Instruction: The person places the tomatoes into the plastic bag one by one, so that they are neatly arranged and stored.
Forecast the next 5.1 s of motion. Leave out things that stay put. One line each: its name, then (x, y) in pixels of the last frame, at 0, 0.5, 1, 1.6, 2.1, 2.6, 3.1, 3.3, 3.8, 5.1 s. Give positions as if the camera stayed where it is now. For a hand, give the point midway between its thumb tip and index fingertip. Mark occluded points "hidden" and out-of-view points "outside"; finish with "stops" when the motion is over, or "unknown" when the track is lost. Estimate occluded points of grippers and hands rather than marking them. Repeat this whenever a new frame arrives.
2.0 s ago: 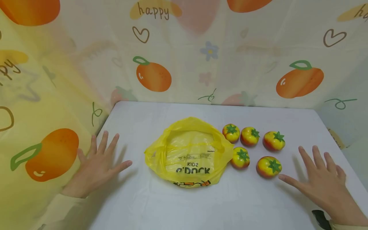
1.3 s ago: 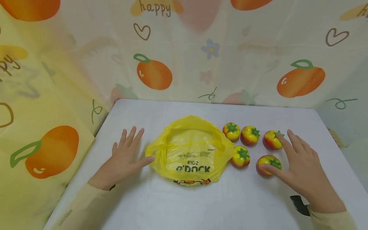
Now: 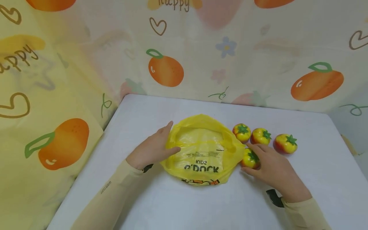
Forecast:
yellow-red tomato: (250, 159) (250, 159) (258, 149) (226, 140) (192, 137) (186, 137) stops
right hand: (239, 157) (239, 157) (247, 146) (216, 137) (183, 136) (178, 137) stops

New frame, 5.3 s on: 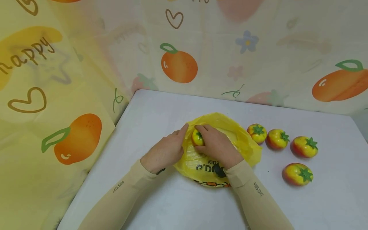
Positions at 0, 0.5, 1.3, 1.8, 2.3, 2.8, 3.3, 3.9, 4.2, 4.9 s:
yellow-red tomato: (297, 174) (297, 174) (297, 174) (297, 174) (297, 174) (295, 174) (295, 174) (293, 172) (290, 165) (257, 140)
right hand: (191, 136) (192, 137) (236, 143) (284, 163) (285, 167) (282, 168) (282, 169) (281, 166) (276, 160) (243, 136)

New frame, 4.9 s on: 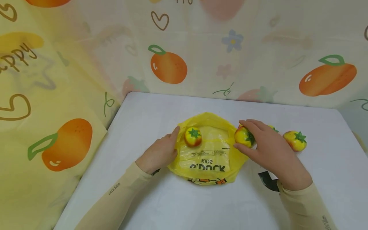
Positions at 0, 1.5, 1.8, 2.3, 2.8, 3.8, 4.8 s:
yellow-red tomato: (245, 137) (210, 137) stops
right hand: (232, 134) (200, 134) (200, 135) stops

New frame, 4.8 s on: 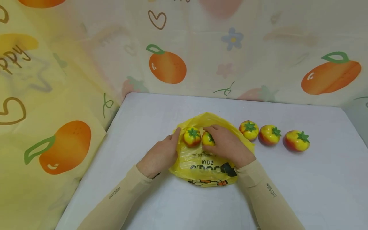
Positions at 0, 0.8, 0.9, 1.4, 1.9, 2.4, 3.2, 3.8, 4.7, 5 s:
yellow-red tomato: (248, 130) (248, 130) (248, 130) (248, 130) (248, 130) (248, 129) (247, 129) (247, 129) (252, 124) (252, 123)
right hand: (200, 138) (210, 129) (216, 126) (239, 120) (241, 124) (239, 126) (238, 128) (238, 128) (242, 123) (242, 122)

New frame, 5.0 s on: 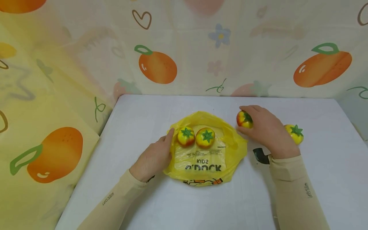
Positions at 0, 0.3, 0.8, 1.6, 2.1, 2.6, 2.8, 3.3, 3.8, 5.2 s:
yellow-red tomato: (245, 119) (243, 119) (226, 125) (194, 149) (183, 156) (180, 161) (179, 161) (179, 162) (180, 162) (183, 162)
right hand: (234, 119) (231, 118) (215, 125) (184, 149) (172, 156) (169, 162) (169, 162) (169, 162) (169, 162) (209, 136)

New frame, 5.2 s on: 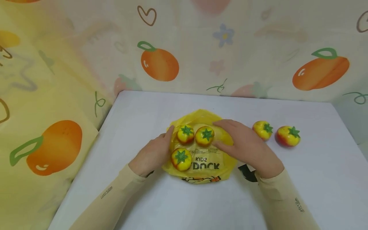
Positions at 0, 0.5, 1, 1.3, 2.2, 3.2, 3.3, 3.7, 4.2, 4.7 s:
yellow-red tomato: (262, 130) (262, 130) (261, 130) (261, 131) (260, 130) (259, 129) (259, 128) (259, 127) (256, 127) (245, 128)
right hand: (209, 135) (243, 125) (251, 126) (251, 127) (250, 127) (248, 126) (248, 126) (247, 125) (245, 125) (233, 126)

